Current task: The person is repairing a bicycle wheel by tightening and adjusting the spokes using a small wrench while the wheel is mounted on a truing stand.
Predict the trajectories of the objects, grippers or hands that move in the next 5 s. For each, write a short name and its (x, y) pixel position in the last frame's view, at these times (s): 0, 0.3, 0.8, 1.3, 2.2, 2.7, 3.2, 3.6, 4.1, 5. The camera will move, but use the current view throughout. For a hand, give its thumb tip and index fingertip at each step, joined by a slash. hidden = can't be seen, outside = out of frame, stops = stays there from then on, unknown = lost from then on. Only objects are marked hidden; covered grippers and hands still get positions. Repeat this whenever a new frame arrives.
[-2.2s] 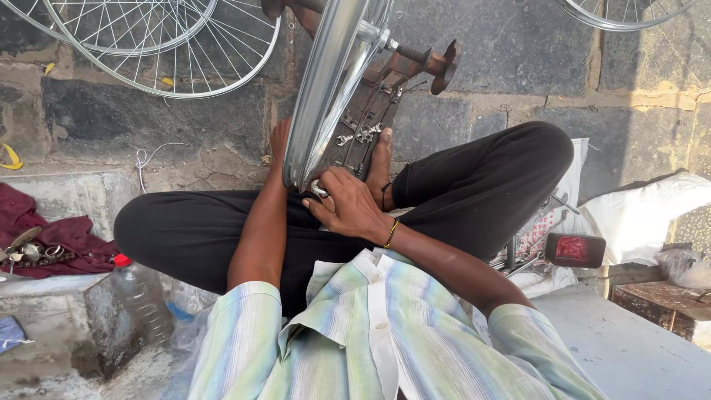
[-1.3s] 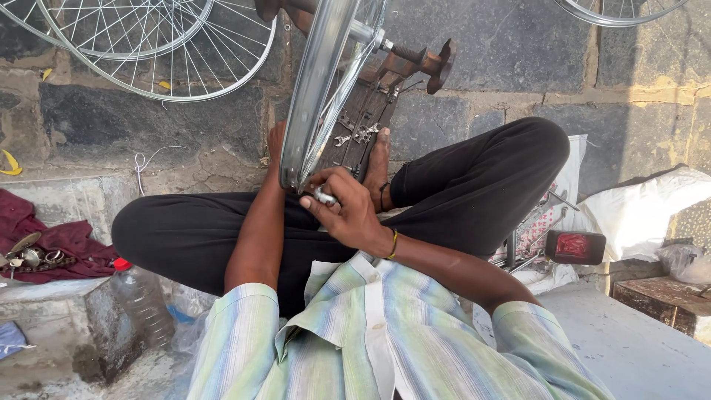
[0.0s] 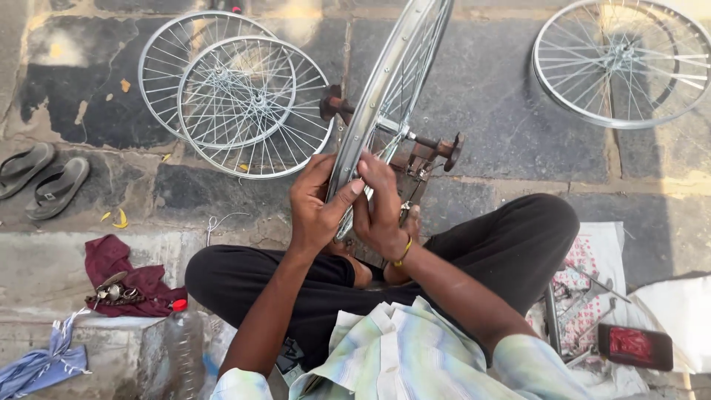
silver spoked bicycle wheel: (384, 120) (395, 124) (401, 122) (390, 121) (381, 141) (378, 132) (373, 139) (373, 138) (374, 126) (387, 126)
small ring-shaped spoke wrench: (360, 178) (363, 168) (367, 152) (354, 148) (415, 141) (377, 206) (374, 206) (372, 207) (369, 220) hidden
left hand: (357, 184)/(351, 160) (362, 177)/(345, 151) (361, 178)/(343, 154) (349, 171)/(335, 149) (356, 172)/(343, 127) (301, 225)/(308, 223) (350, 247)/(338, 239) (349, 244)/(340, 237) (334, 243)/(313, 217) (348, 194)/(334, 166)
right hand: (357, 180)/(361, 165) (365, 173)/(352, 144) (376, 159)/(378, 143) (362, 158)/(358, 127) (412, 152)/(411, 148) (373, 202)/(395, 222) (371, 205)/(394, 224) (370, 207)/(391, 226) (373, 229)/(376, 218) (343, 186)/(351, 171)

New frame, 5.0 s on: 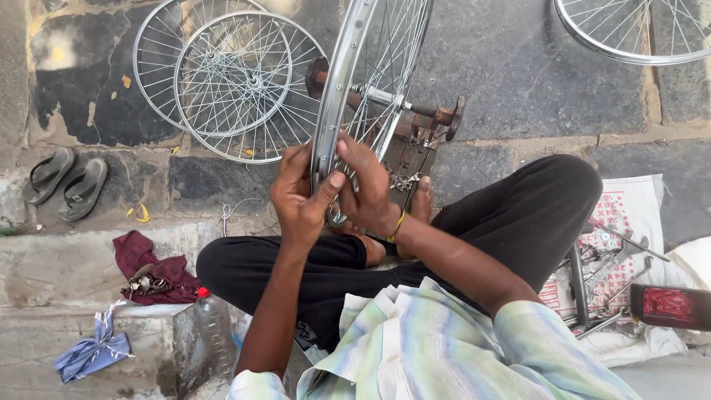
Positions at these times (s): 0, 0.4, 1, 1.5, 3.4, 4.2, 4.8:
silver spoked bicycle wheel: (372, 93) (375, 98) (371, 95) (373, 94) (351, 138) (367, 95) (385, 137)
small ring-shaped spoke wrench: hidden hidden (344, 168) (339, 126) hidden (414, 110) hidden
left hand: (336, 175)/(319, 145) (343, 174)/(324, 154) (337, 179)/(318, 161) (337, 159)/(313, 132) (367, 153)/(349, 138) (320, 181)/(321, 162) (348, 195)/(339, 183)
right hand: (334, 165)/(338, 148) (347, 164)/(340, 139) (355, 172)/(356, 155) (340, 129)/(338, 110) unknown

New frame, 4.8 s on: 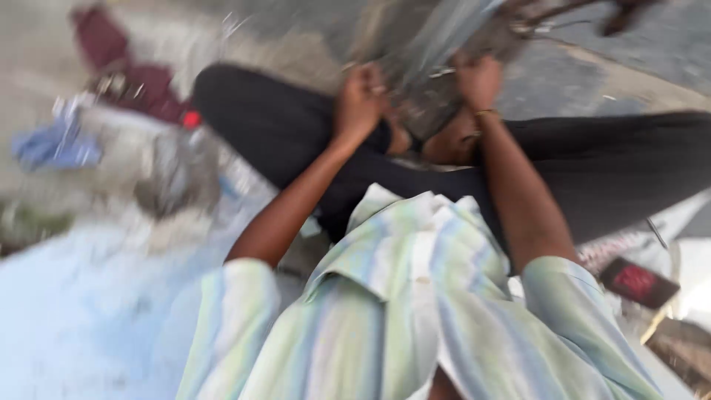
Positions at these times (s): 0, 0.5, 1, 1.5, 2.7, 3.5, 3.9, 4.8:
silver spoked bicycle wheel: (450, 28) (425, 34) (419, 16) (441, 5) outside outside outside outside
small ring-shaped spoke wrench: hidden hidden (425, 72) (430, 91) hidden (438, 5) (472, 8) (542, 13)
left hand: (375, 88)/(368, 69) (396, 113)/(375, 77) (390, 116)/(379, 111) (368, 129)/(352, 104) (434, 87)/(435, 40) (436, 62)/(420, 0) (458, 64)/(444, 21) (540, 29)/outside
right hand: (456, 65)/(464, 75) (430, 65)/(447, 93) (421, 70)/(438, 102) (422, 103)/(437, 98) (449, 59)/(469, 32) (432, 19)/outside (455, 58)/outside (523, 34)/(530, 25)

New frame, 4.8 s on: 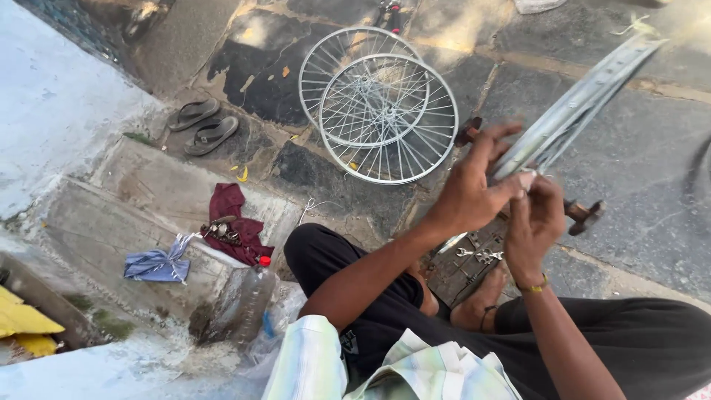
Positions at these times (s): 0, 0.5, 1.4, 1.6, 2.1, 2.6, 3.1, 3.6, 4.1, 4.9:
silver spoked bicycle wheel: (544, 150) (530, 157) (493, 160) (491, 158) (506, 150) (527, 153) (485, 158) (507, 145) (527, 157) (525, 159)
small ring-shaped spoke wrench: (529, 174) (493, 202) (456, 229) (457, 227) (456, 223) (459, 228) (455, 227) (444, 217) hidden hidden
left hand: (519, 178)/(508, 134) (400, 203)/(411, 204) (434, 254)/(424, 251) (430, 251)/(418, 254) (425, 224)/(413, 205) (522, 172)/(506, 134) (425, 249)/(417, 234) (439, 235)/(432, 218) (464, 206)/(451, 178) (464, 203)/(451, 178)
right hand: (518, 185)/(523, 181) (469, 221)/(482, 241) (456, 228)/(471, 252) (455, 224)/(471, 250) (454, 225)/(470, 251) (455, 225)/(470, 251) (453, 223)/(469, 249) (442, 230)/(451, 208) (449, 197)/(455, 174) (458, 203)/(454, 165)

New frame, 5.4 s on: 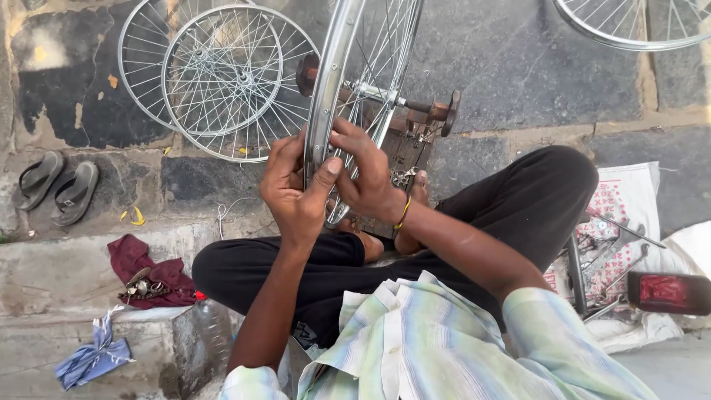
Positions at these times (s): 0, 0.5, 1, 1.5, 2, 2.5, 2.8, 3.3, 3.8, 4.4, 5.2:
silver spoked bicycle wheel: (364, 89) (352, 94) (365, 93) (370, 97) (369, 95) (347, 93) (360, 96) (349, 103) (355, 80) (367, 99) (374, 100)
small ring-shaped spoke wrench: hidden (381, 98) (381, 164) (381, 164) (382, 162) (382, 162) (381, 162) (376, 164) (328, 187) hidden hidden
left hand: (335, 158)/(313, 127) (336, 154)/(302, 113) (300, 195)/(311, 191) (355, 215)/(341, 205) (351, 213)/(343, 212) (351, 116)/(308, 84) (347, 182)/(323, 166) (338, 216)/(328, 201) (336, 201)/(309, 177) (336, 176)/(324, 145) (336, 166)/(321, 145)
right hand: (333, 152)/(335, 128) (381, 117)/(382, 102) (383, 173)/(382, 164) (381, 171)/(382, 164) (382, 171)/(382, 164) (382, 170)/(382, 163) (382, 170)/(382, 164) (377, 173)/(377, 166) (330, 194)/(320, 173) (339, 163)/(337, 148) (339, 155)/(337, 136)

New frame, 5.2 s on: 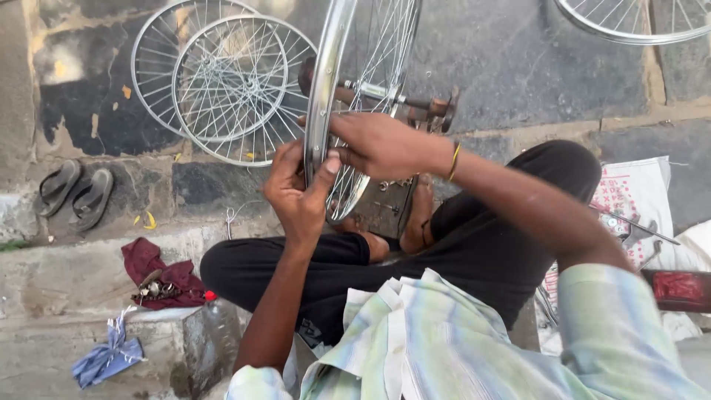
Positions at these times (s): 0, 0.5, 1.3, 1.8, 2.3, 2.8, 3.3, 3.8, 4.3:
silver spoked bicycle wheel: (364, 89) (360, 73) (372, 92) (370, 93) (368, 95) (367, 94) (361, 88) (362, 92) (354, 86)
left hand: (330, 155)/(315, 136) (327, 149)/(314, 130) (302, 202)/(314, 198) (359, 220)/(348, 215) (362, 214)/(359, 218) (361, 213)/(351, 206) (337, 216)/(323, 209) (349, 185)/(326, 169) (342, 217)/(332, 204)
right hand: (334, 145)/(332, 127) (326, 150)/(328, 129) (386, 168)/(412, 181) (381, 163)/(406, 181) (381, 163)/(405, 182) (383, 163)/(405, 182) (382, 162)/(405, 180) (384, 162)/(408, 180) (381, 170)/(402, 176)

